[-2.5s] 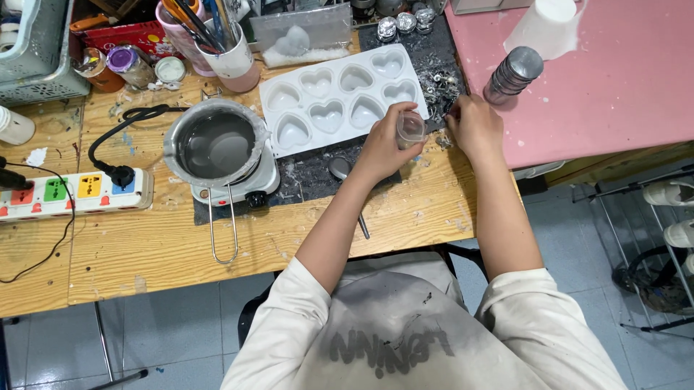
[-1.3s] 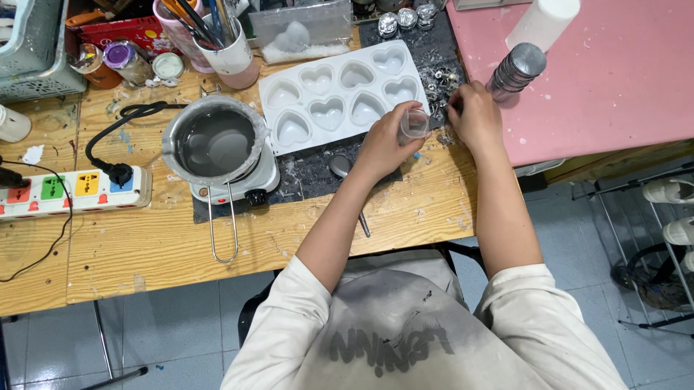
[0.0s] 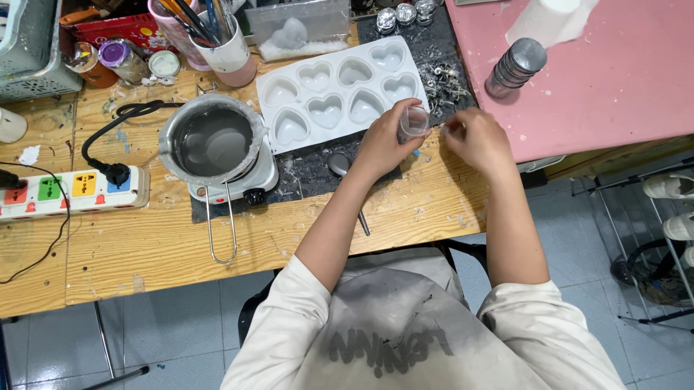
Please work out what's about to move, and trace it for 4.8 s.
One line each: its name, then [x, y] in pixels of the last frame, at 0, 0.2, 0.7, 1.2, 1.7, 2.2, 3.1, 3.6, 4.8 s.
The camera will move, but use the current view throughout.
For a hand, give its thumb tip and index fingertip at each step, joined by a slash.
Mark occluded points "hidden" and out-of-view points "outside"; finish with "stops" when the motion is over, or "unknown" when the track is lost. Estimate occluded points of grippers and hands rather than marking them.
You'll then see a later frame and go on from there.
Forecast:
small clear zip bag: [412, 124] [412, 125] [415, 124] [414, 125] [414, 125] [417, 124] [416, 124] [415, 125] [396, 114]
left hand: [425, 139]/[419, 102] [427, 139]/[419, 102] [427, 140]/[421, 103] [425, 142]/[421, 103] [426, 140]/[419, 103] [427, 141]/[422, 102] [427, 141]/[423, 102] [426, 142]/[421, 102] [414, 119]/[397, 108]
right hand: [446, 137]/[450, 126] [448, 107]/[451, 98] [444, 96]/[449, 92] [442, 100]/[444, 94] [449, 74]/[448, 62] [435, 81]/[441, 69] [442, 94]/[451, 86] [436, 100]/[452, 86] [427, 122]/[427, 101]

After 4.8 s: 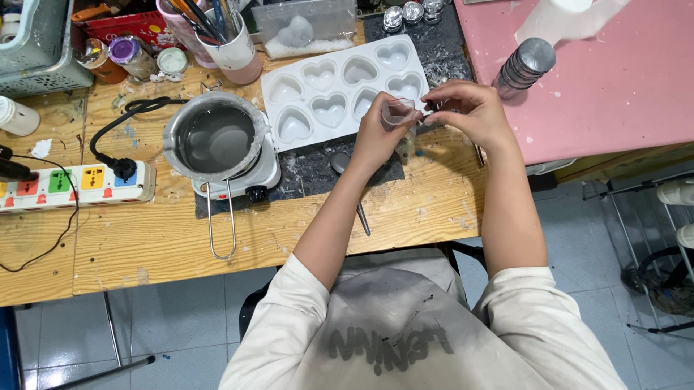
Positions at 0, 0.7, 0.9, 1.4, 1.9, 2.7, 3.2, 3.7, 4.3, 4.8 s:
small dark wick tab: [429, 106] [428, 96] [425, 99] [407, 113] hidden hidden hidden hidden hidden hidden
left hand: [416, 118]/[400, 107] [429, 130]/[409, 104] [428, 130]/[410, 102] [423, 135]/[408, 102] [423, 129]/[406, 100] [420, 133]/[407, 101] [418, 134]/[405, 98] [422, 127]/[404, 97] stops
right hand: [429, 122]/[429, 101] [436, 98]/[441, 91] [433, 100]/[438, 92] [419, 112]/[427, 101] [457, 72]/[452, 59] [448, 81]/[447, 71] [434, 105]/[432, 89] [417, 154]/[425, 147] [424, 146]/[425, 140] [447, 75]/[447, 69]

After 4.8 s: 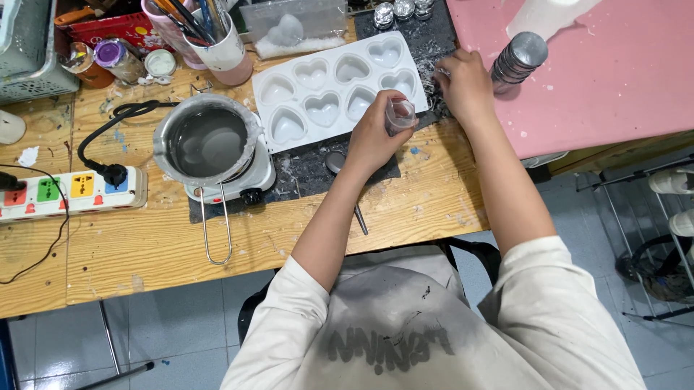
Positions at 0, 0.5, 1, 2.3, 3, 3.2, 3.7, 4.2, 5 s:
right hand: [438, 74]/[439, 67] [438, 73]/[442, 63] [444, 65]/[450, 64] [446, 81]/[447, 75] [427, 98]/[435, 87] [429, 96]/[437, 86] [438, 89]/[442, 72] [439, 90]/[439, 73] [436, 86]/[436, 68]

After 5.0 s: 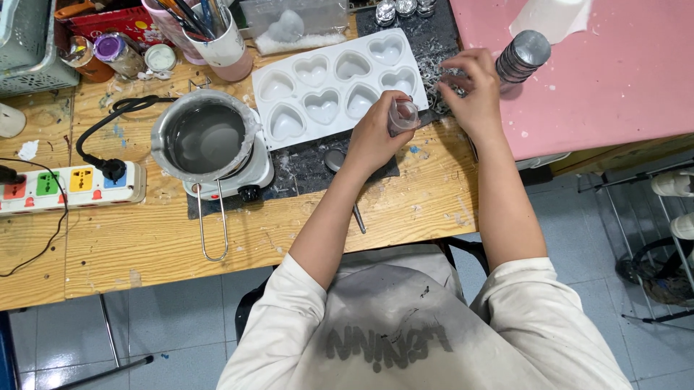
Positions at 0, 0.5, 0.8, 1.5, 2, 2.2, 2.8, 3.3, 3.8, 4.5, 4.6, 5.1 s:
right hand: [439, 85]/[439, 67] [416, 107]/[418, 94] [417, 113]/[421, 94] [419, 111]/[424, 103] [446, 85]/[448, 76] [443, 103]/[444, 93] [440, 102]/[428, 76] [457, 104]/[449, 92] [462, 95]/[441, 78] [455, 94]/[450, 80] [454, 95]/[450, 72] [444, 73]/[448, 71]

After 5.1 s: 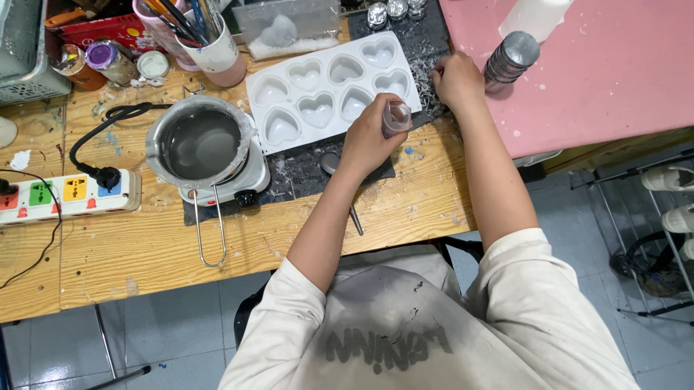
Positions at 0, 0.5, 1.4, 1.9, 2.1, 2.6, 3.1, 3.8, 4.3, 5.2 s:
small clear zip bag: [396, 118] [383, 116] [379, 130] [381, 120] [407, 88] [411, 42] [436, 81] stops
black slate mat with wick tabs: [427, 88] [427, 88] [427, 88] [427, 88] [427, 88] [427, 88] [427, 88] [437, 92] [434, 93] [438, 98]
left hand: [405, 133]/[398, 101] [405, 133]/[394, 97] [387, 111]/[389, 108] [380, 99]/[378, 94] [379, 98]/[366, 75] [415, 151]/[407, 127] [414, 143]/[408, 134] [393, 140]/[396, 128] [398, 137]/[400, 131] [403, 134]/[400, 127]
right hand: [435, 71]/[439, 69] [417, 80]/[427, 67] [403, 112]/[401, 110] [398, 111]/[398, 108] [425, 77]/[423, 77] [434, 23]/[442, 6] [458, 120]/[459, 108] [459, 121]/[458, 114] [466, 117]/[464, 112] [464, 124]/[463, 123]

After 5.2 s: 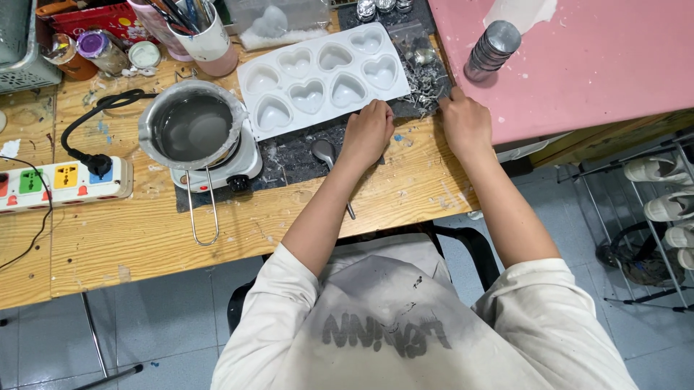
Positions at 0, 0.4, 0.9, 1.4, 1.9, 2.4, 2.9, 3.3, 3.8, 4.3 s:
small clear zip bag: [421, 54] [421, 54] [421, 54] [421, 54] [421, 54] [421, 54] [421, 54] [411, 89] [409, 86] [426, 65]
black slate mat with wick tabs: [423, 85] [424, 109] [422, 124] [417, 129] stops
left hand: [390, 122]/[387, 114] [397, 145]/[391, 141] [408, 152]/[399, 150] [391, 140]/[389, 110] [367, 123]/[367, 113] [338, 189]/[337, 162] [336, 159]/[324, 132] [341, 154]/[325, 132] [344, 155]/[333, 135] [388, 126]/[381, 113]
right hand: [449, 112]/[449, 111] [461, 126]/[463, 129] [458, 120]/[455, 114] [419, 115]/[419, 107] [373, 143]/[375, 128] [346, 157]/[344, 141] [386, 105]/[396, 88] [385, 91]/[400, 71] [408, 79]/[417, 65] [432, 72]/[436, 66]

